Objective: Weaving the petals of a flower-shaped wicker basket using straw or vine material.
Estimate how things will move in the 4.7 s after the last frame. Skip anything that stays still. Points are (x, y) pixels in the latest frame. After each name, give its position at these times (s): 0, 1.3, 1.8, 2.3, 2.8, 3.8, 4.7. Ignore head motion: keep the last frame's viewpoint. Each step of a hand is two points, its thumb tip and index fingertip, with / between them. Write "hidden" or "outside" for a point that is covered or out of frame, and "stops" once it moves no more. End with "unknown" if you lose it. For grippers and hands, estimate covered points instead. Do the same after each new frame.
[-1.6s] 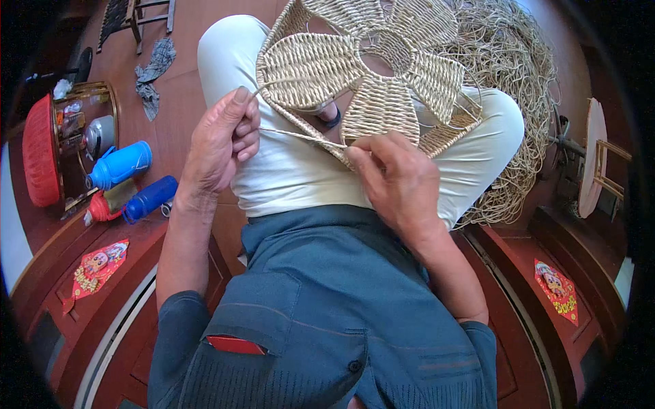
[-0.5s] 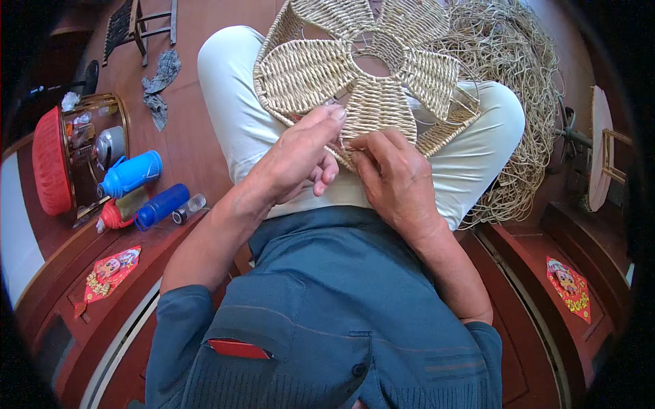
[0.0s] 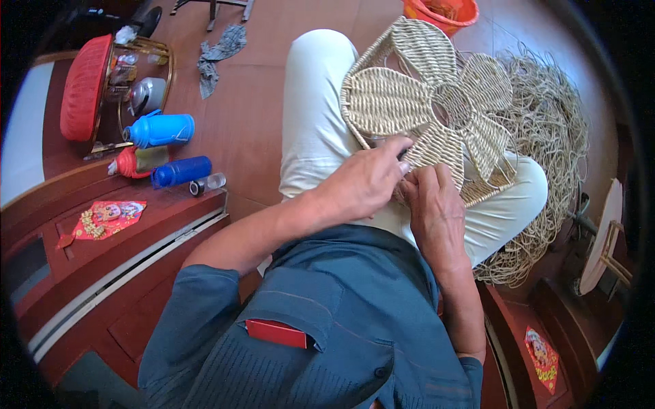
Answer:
straw weaving strand: (405, 172) (398, 196) (391, 218) (395, 226) (410, 233) (464, 216) (494, 188)
left hand: (405, 162)/(407, 145) (394, 206)/(398, 187) (397, 182)/(397, 174) (413, 185)/(411, 180) (430, 198)/(435, 192) (409, 187)/(416, 180) (448, 203)/(439, 197)
right hand: (408, 184)/(416, 180) (438, 206)/(435, 201) (459, 203)/(470, 182) (446, 206)/(447, 168) (449, 207)/(445, 166) (492, 199)/(473, 224) (491, 216)/(494, 203)

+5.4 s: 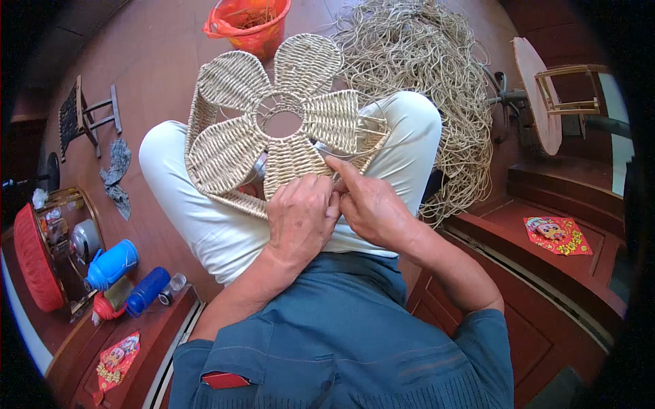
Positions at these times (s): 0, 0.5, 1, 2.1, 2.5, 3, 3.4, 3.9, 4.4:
straw weaving strand: (358, 158) (357, 155) hidden (330, 199) (325, 209) (332, 178) (330, 159) (327, 183) (314, 127)
left hand: (333, 197)/(325, 196) (331, 197)/(324, 194) (315, 208)/(320, 195) (322, 207)/(315, 200) (323, 225)/(310, 218) (326, 173)/(327, 174) (293, 136)/(305, 131) (307, 186)/(312, 181) (313, 211)/(321, 197)
right hand: (342, 195)/(335, 157) (345, 199)/(336, 154) (339, 198)/(331, 153) (336, 206)/(341, 165) (331, 212)/(332, 192) (340, 194)/(346, 188) (337, 195)/(343, 190) stops

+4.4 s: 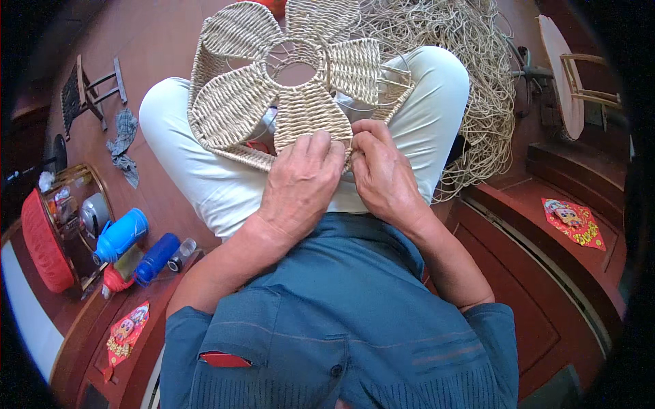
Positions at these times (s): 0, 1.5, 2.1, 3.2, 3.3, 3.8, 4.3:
flower-shaped wicker basket: (297, 77) (283, 82) (288, 81) (289, 81) (289, 81) (288, 81) (284, 83)
straw weaving strand: (330, 77) (313, 152) (318, 150) (315, 154) (315, 154) (311, 154) (287, 157)
left hand: (328, 167)/(337, 152) (259, 138)/(267, 138) (284, 160)/(297, 136) (284, 165)/(285, 116) (283, 163)/(286, 117) (279, 157)/(287, 129) (275, 156)/(276, 119)
right hand: (359, 150)/(356, 146) (354, 144)/(355, 139) (353, 146)/(357, 143) (332, 152)/(340, 149) (333, 153)/(340, 151) (324, 155)/(325, 145) (299, 153)/(301, 145)

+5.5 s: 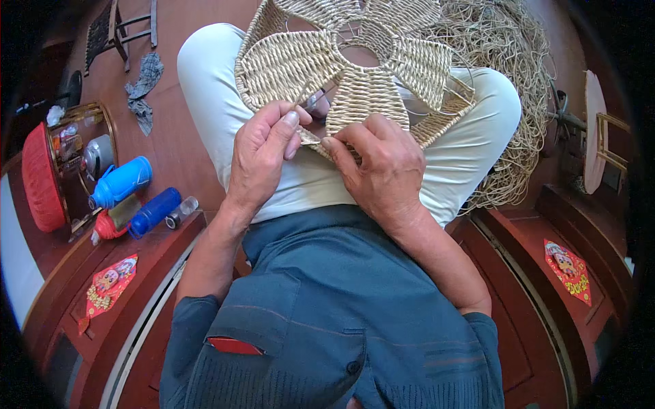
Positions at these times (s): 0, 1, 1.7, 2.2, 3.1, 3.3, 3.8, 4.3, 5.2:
straw weaving strand: (307, 94) (322, 147) (335, 141) (336, 126) (332, 134) (315, 133) (324, 147) (342, 146) (335, 139)
left hand: (294, 115)/(308, 121) (316, 141)/(322, 109) (326, 120)/(329, 107) (326, 122)/(333, 107) (315, 132)/(310, 128) (309, 128)/(306, 112) (309, 140)/(307, 97) (311, 136)/(316, 124) (326, 138)/(331, 128)
right hand: (333, 143)/(346, 143) (336, 142)/(350, 146) (352, 147)/(354, 137) (357, 143)/(355, 137) (341, 137)/(355, 138) (335, 137)/(352, 139) (341, 139)/(354, 141) (358, 147)/(366, 140) (355, 144)/(361, 141)

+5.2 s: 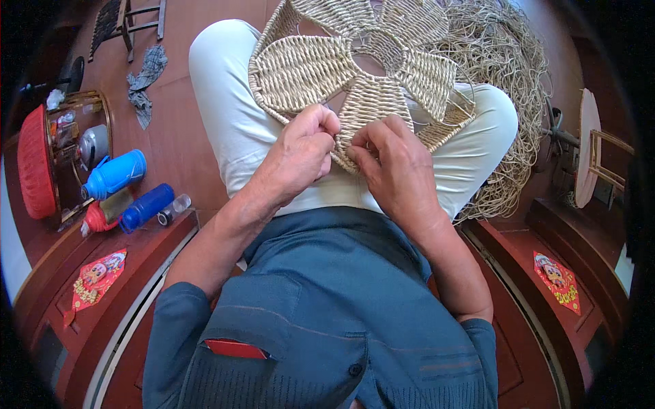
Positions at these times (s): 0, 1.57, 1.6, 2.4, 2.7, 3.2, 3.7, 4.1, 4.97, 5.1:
flower-shaped wicker basket: (364, 67) (373, 68) stops
straw weaving strand: (341, 143) (373, 144) (373, 144) (380, 146) (382, 147) (385, 145) (385, 145) (386, 145) (409, 156) (407, 157)
left hand: (332, 142)/(337, 132) (351, 149)/(352, 143) (352, 150)/(353, 144) (362, 148)/(365, 142) (365, 147)/(366, 143) (366, 146)/(366, 138) (366, 143)/(365, 140) (367, 145)/(369, 138) (411, 147)/(415, 139) (410, 146)/(413, 139)
right hand: (360, 149)/(366, 146) (400, 157)/(382, 142) (400, 157)/(381, 142) (396, 149)/(378, 125) (399, 150)/(380, 129) (401, 152)/(384, 124) (401, 150)/(381, 129) (401, 150)/(380, 128) (413, 160)/(410, 141) (408, 160)/(405, 147)

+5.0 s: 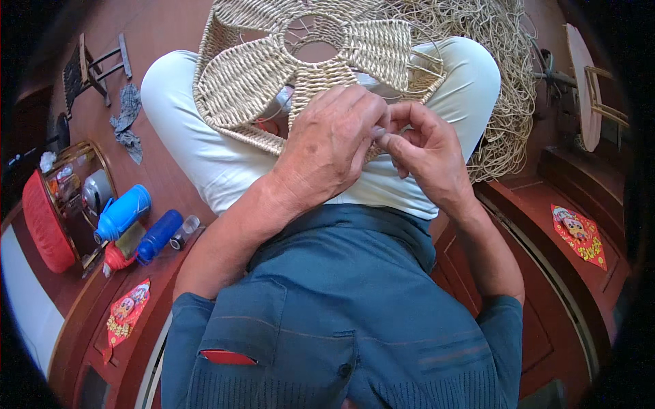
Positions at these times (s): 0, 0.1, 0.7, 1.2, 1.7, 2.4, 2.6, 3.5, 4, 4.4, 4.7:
straw weaving strand: (377, 139) (375, 141) (354, 130) (350, 134) (370, 134) (380, 131) (379, 132) (375, 132) (376, 138) (356, 136) (363, 136)
left hand: (375, 130)/(377, 120) (373, 128)/(374, 121) (327, 132)/(331, 121) (309, 146)/(314, 139) (352, 145)/(354, 137) (367, 141)/(369, 130) (367, 137)/(368, 129) (372, 135)/(362, 132) (368, 134)/(360, 131) (331, 129)/(328, 125) (345, 145)/(344, 139)
right hand: (383, 143)/(376, 121) (377, 143)/(373, 129) (377, 136)/(382, 133) (384, 134)/(390, 133) (390, 134)/(392, 133) (391, 133)/(396, 133) (391, 132)/(396, 132) (404, 129)/(404, 111) (386, 138)/(389, 104) (383, 135)/(388, 95) (381, 132)/(383, 104)

